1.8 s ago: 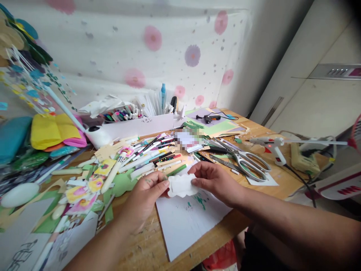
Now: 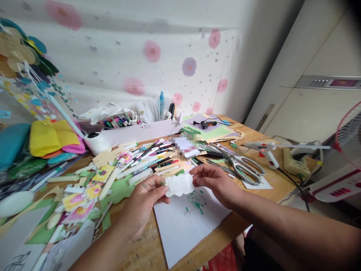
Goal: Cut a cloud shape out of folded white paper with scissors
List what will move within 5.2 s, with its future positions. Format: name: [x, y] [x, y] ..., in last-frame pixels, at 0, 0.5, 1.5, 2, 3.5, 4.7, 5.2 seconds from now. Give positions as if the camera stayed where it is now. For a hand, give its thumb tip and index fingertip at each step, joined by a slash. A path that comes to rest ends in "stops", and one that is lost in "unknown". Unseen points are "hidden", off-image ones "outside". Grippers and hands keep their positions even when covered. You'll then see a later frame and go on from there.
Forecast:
white scalloped paper cutout: [179, 185] [181, 187] [175, 197] [182, 214] [188, 219] [178, 212] [178, 212]
left hand: [168, 185]/[166, 191] [169, 183]/[170, 189] [173, 189]/[166, 201] [184, 204]/[175, 210] [137, 177]/[136, 170] [174, 197]/[168, 202] [173, 194]/[170, 205]
right hand: [195, 182]/[193, 175] [190, 184]/[192, 178] [180, 205]/[185, 205] [183, 196]/[183, 191] [189, 212]/[189, 218] [176, 173]/[183, 178] [182, 189]/[179, 193]

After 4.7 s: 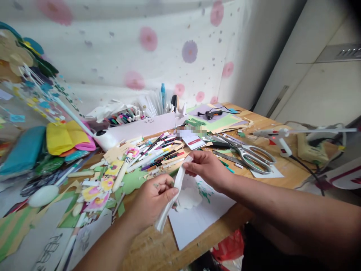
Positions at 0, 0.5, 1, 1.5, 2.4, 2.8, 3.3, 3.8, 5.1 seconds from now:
folded white paper strip: [174, 193] [175, 194] [170, 189] [169, 191] [181, 191] [180, 191] [174, 186] [172, 182] [179, 194]
left hand: [180, 188]/[175, 192] [180, 185]/[177, 196] [168, 175]/[169, 182] [175, 179]/[173, 179] [185, 194]/[179, 197] [184, 192]/[180, 197] [178, 185]/[174, 193] [176, 186]/[174, 189] [175, 189]/[176, 192]
right hand: [181, 165]/[188, 169] [188, 180]/[185, 184] [177, 191]/[174, 193] [172, 196]/[174, 183] [176, 173]/[184, 177] [177, 173]/[182, 177] [180, 194]/[174, 190] [188, 191]/[171, 192] [177, 189]/[182, 187]

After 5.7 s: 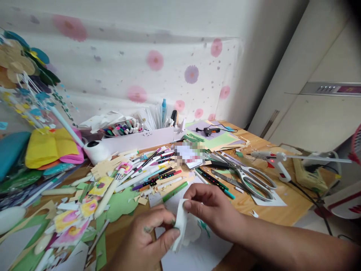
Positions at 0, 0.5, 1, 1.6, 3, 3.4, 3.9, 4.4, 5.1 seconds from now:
folded white paper strip: [180, 222] [179, 226] [171, 219] [173, 215] [168, 203] [155, 194] [148, 196] [130, 190] [124, 188]
large silver scissors: [246, 174] [246, 174] [246, 174] [246, 174] [246, 174] [244, 172] [245, 210] [194, 248] [184, 248]
left hand: [178, 227]/[177, 236] [179, 223]/[179, 223] [167, 207]/[161, 201] [170, 207]/[170, 202] [169, 206]/[164, 218] [158, 196]/[157, 200] [150, 200]/[149, 204] [133, 192]/[133, 199] [129, 193]/[128, 200]
right hand: [182, 203]/[187, 209] [182, 212]/[182, 210] [170, 225]/[176, 224] [169, 225]/[179, 218] [221, 174]/[215, 172] [249, 178]/[242, 167] [250, 223]/[224, 194] outside/[176, 236] outside/[174, 251]

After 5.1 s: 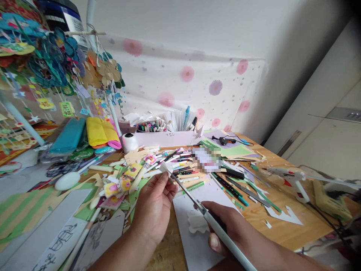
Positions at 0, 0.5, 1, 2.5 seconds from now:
folded white paper strip: [166, 169] [169, 171] [172, 173] [173, 176]
left hand: [172, 173]/[168, 179] [170, 174]/[171, 182] [172, 175]/[174, 184] [178, 178]/[177, 182]
right hand: [205, 245]/[200, 226] [201, 241]/[201, 228] [206, 242]/[202, 232] [212, 231]/[198, 228]

